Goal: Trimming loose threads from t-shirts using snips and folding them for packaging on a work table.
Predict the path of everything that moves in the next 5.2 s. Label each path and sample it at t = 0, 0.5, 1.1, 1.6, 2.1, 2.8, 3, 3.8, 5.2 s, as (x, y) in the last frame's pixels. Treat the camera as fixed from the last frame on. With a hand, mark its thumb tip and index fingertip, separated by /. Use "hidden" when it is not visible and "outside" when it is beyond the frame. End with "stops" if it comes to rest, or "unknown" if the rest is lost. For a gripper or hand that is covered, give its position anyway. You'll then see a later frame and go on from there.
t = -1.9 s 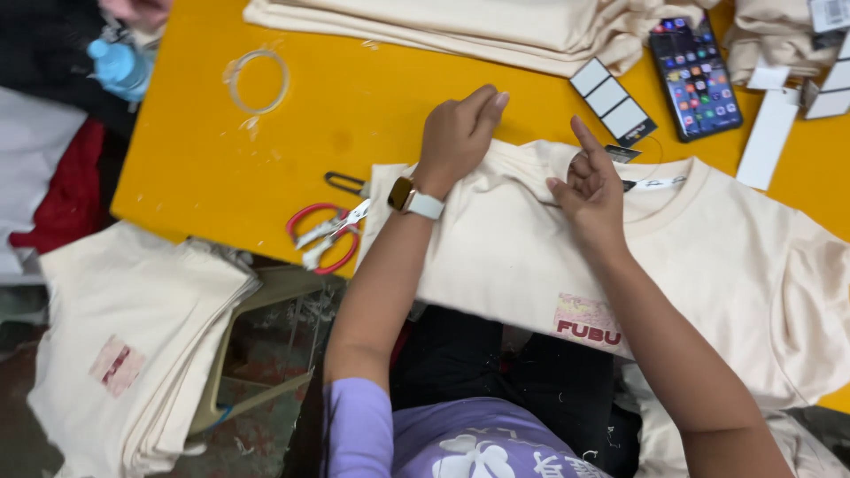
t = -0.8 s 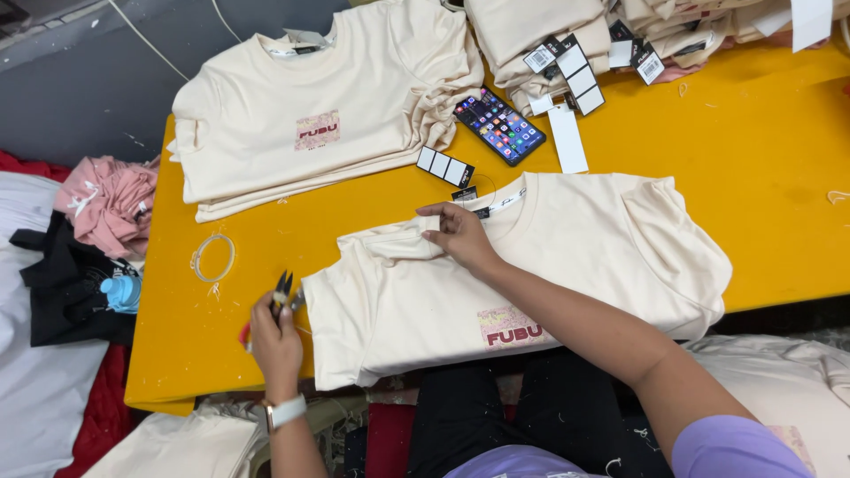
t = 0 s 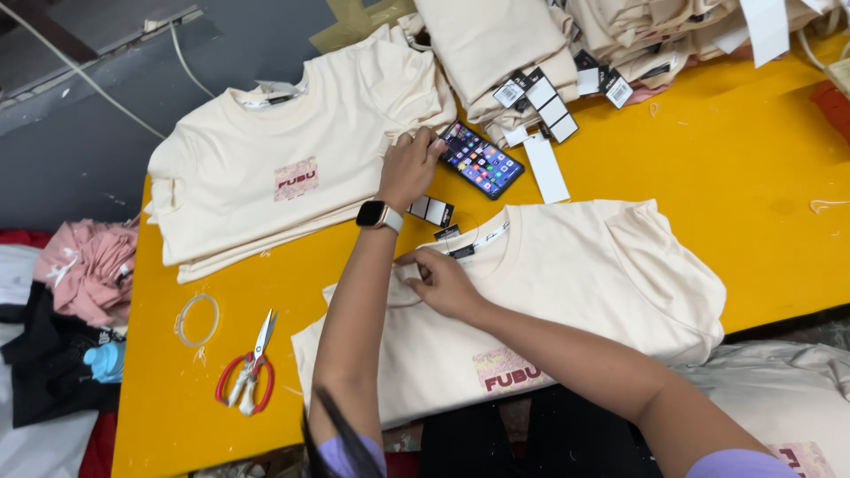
black thread snips: (428, 141) (435, 127) (439, 139) (449, 141) (439, 149) (397, 120) (415, 111) (446, 117) (468, 127)
left hand: (441, 140)/(434, 142) (443, 127)/(438, 134) (446, 144)/(442, 144) (468, 161)/(463, 157) (433, 155)/(429, 152) (395, 126)/(395, 131) (416, 116)/(416, 124) (444, 120)/(439, 125) (473, 157)/(454, 128)

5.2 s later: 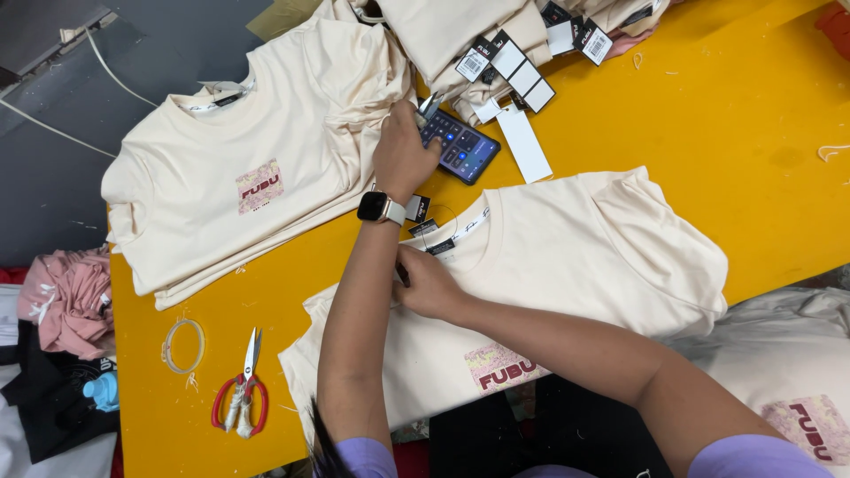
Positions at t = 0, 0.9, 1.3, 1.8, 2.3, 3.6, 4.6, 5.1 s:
black thread snips: (426, 112) (324, 280) (352, 290) (357, 287) (359, 286) (363, 283) (372, 286) (373, 299)
cream FUBU t-shirt: (505, 295) (482, 300) (458, 309) (450, 306) (452, 307) (461, 304) (464, 310) (453, 314)
left hand: (439, 142)/(414, 112) (331, 279)/(327, 272) (359, 295)/(351, 289) (360, 293)/(354, 285) (361, 292)/(357, 285) (368, 288)/(360, 283) (378, 296)/(373, 288) (373, 302)/(363, 289)
right hand: (392, 281)/(390, 269) (383, 288)/(376, 261) (388, 287)/(378, 257) (392, 284)/(381, 258) (390, 284)/(378, 257) (391, 283)/(379, 252) (382, 290)/(370, 260) (376, 286)/(368, 277)

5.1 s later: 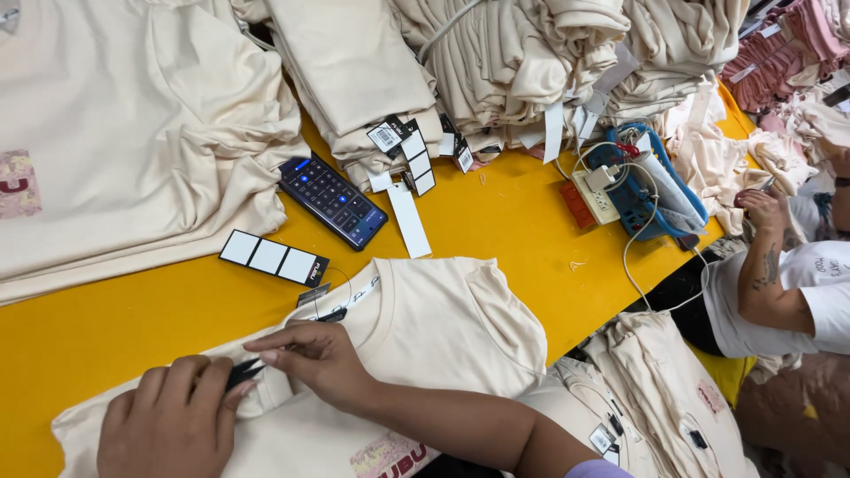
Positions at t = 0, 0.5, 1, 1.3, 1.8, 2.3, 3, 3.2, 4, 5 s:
black thread snips: (239, 376) (244, 377) (257, 376) (231, 368) (235, 372) (241, 365) (249, 373) (247, 368) (243, 365) (241, 362)
left hand: (239, 379)/(222, 361) (244, 380)/(226, 376) (270, 385)/(250, 372) (251, 375)/(230, 366) (248, 374)/(232, 375) (249, 371)/(236, 372) (265, 372)/(256, 374) (262, 369)/(253, 377) (256, 369)/(245, 370) (250, 368)/(234, 361)
right hand: (263, 355)/(251, 342) (265, 351)/(253, 344) (264, 346)/(249, 340) (264, 333)/(254, 319) (263, 358)/(258, 328) (262, 355)/(253, 335) (267, 341)/(254, 333) (268, 340)/(256, 334) (274, 334)/(261, 328) (271, 337)/(256, 335)

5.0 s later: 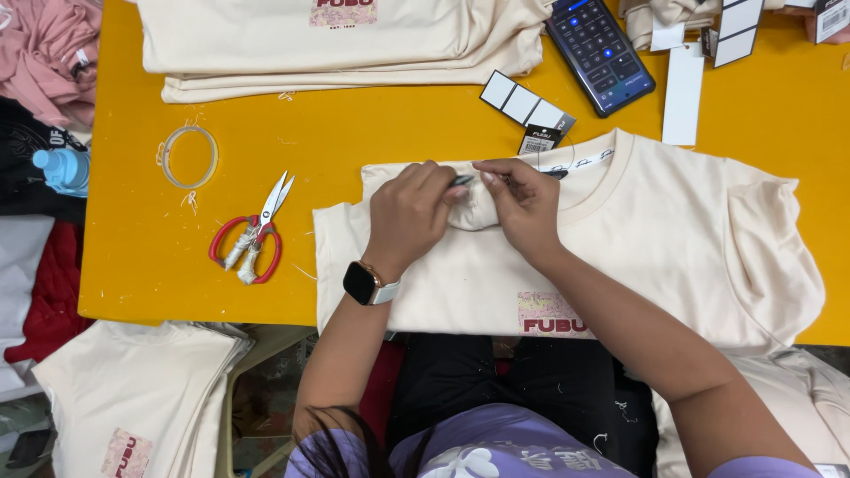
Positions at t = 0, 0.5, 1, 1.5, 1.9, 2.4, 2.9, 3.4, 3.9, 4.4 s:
black thread snips: (458, 181) (555, 105) (609, 11) (624, 26) (635, 38) (612, 30) (596, 18) (581, 6) (584, 27) (526, 56)
cream FUBU t-shirt: (560, 244) (568, 251) (590, 248) (587, 248) (589, 244) (586, 247) (588, 245) (585, 247) (584, 247) (594, 242)
left hand: (463, 187)/(454, 179) (553, 115)/(564, 100) (611, 22)/(605, 23) (631, 68)/(638, 64) (622, 42)/(642, 36) (605, 41)/(616, 40) (581, 43)/(606, 28) (565, 26)/(583, 6) (580, 36)/(590, 26) (550, 45)/(544, 49)
right hand: (486, 171)/(475, 164) (468, 191)/(470, 186) (475, 194)/(470, 186) (474, 195)/(477, 197) (477, 196)/(479, 199) (472, 195)/(478, 199) (476, 192)/(482, 200) (468, 195)/(475, 200) (465, 193)/(470, 196) (465, 188)/(470, 179)

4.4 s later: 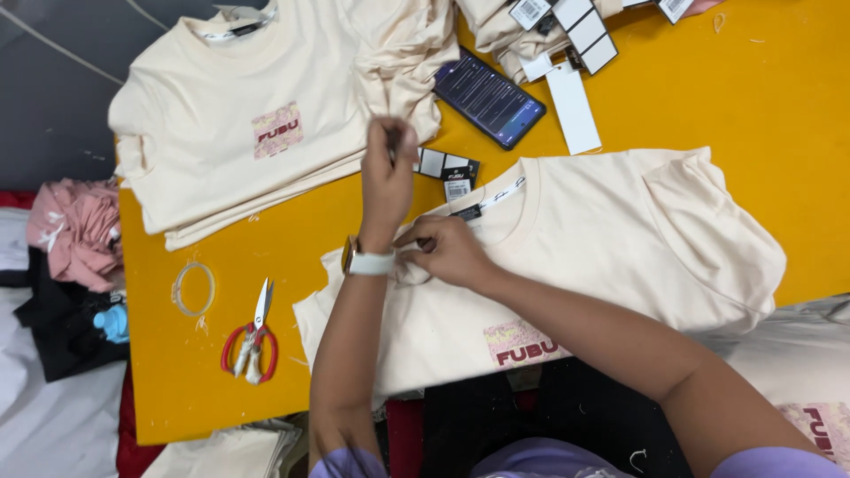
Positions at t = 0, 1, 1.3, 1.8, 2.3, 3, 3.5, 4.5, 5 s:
black thread snips: (393, 143) (375, 226) (387, 249) stops
cream FUBU t-shirt: (534, 266) (526, 271) (506, 278) (487, 283) stops
left hand: (407, 130)/(408, 132) (385, 217)/(390, 216) (401, 254)/(390, 243) (395, 256)/(391, 249) (395, 255)/(395, 247) (397, 256)/(395, 248) (391, 256)/(387, 253) (393, 254)/(390, 251) (396, 253)/(393, 249)
right hand: (402, 253)/(404, 244) (404, 252)/(399, 232) (412, 247)/(405, 223) (411, 248)/(406, 226) (411, 250)/(404, 229) (413, 250)/(406, 227) (418, 248)/(409, 225) stops

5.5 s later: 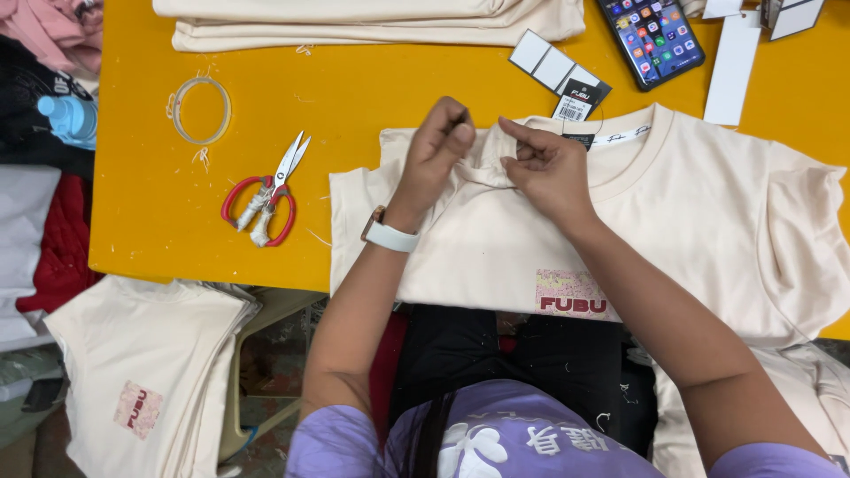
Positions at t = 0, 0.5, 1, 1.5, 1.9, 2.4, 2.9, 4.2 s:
black thread snips: (453, 126) (479, 145) (490, 146) (492, 145) (490, 144) (492, 145) (486, 146) (495, 142)
left hand: (469, 129)/(471, 129) (488, 152)/(479, 145) (493, 151)/(488, 147) stops
right hand: (503, 165)/(506, 126) (507, 153)/(509, 126) (508, 153)/(510, 125) stops

